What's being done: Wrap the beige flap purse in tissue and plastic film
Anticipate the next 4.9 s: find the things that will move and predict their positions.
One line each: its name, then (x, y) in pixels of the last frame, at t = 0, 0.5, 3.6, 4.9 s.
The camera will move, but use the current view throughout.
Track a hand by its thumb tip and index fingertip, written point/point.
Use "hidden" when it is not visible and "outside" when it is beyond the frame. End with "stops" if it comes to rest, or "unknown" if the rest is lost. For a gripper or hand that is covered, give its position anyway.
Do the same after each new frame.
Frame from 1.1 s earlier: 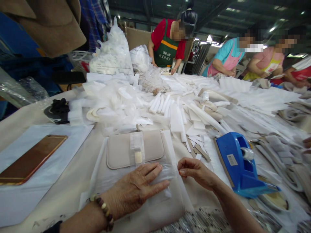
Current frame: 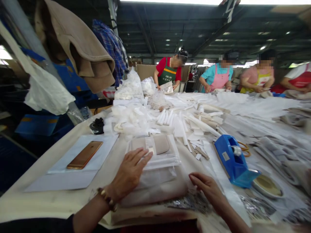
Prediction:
beige flap purse in wrapping: (152, 168) (154, 171) (159, 161) (152, 160)
left hand: (138, 166)/(148, 157) (120, 188)/(122, 182) (132, 154)/(134, 150) (130, 161)/(136, 156)
right hand: (189, 175)/(187, 177) (187, 183)/(186, 183) (184, 146)/(179, 139) (162, 169)/(160, 156)

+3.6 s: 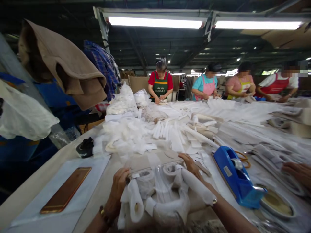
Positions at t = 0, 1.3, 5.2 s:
beige flap purse in wrapping: (158, 184) (154, 175) hidden
left hand: (126, 181)/(129, 175) (124, 193)/(131, 185) unknown
right hand: (184, 165)/(178, 157) (162, 202)/(158, 183) (240, 116)/(241, 118)

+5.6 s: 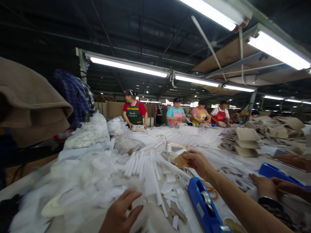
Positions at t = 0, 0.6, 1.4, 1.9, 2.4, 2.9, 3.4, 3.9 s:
small brown paper tag: (180, 160) (138, 188) (161, 190) (157, 213) (161, 218) outside hidden hidden
left hand: (143, 206)/(145, 195) (125, 215)/(127, 218) (142, 205)/(140, 211) (148, 192)/(143, 197) (154, 194)/(149, 199) (167, 210)/(165, 221) (163, 214)/(161, 231) (158, 228)/outside
right hand: (183, 156)/(185, 155) (143, 182)/(147, 181) (163, 185)/(164, 185) (164, 212)/(152, 208) (167, 223)/(164, 217) outside/(162, 211) outside outside

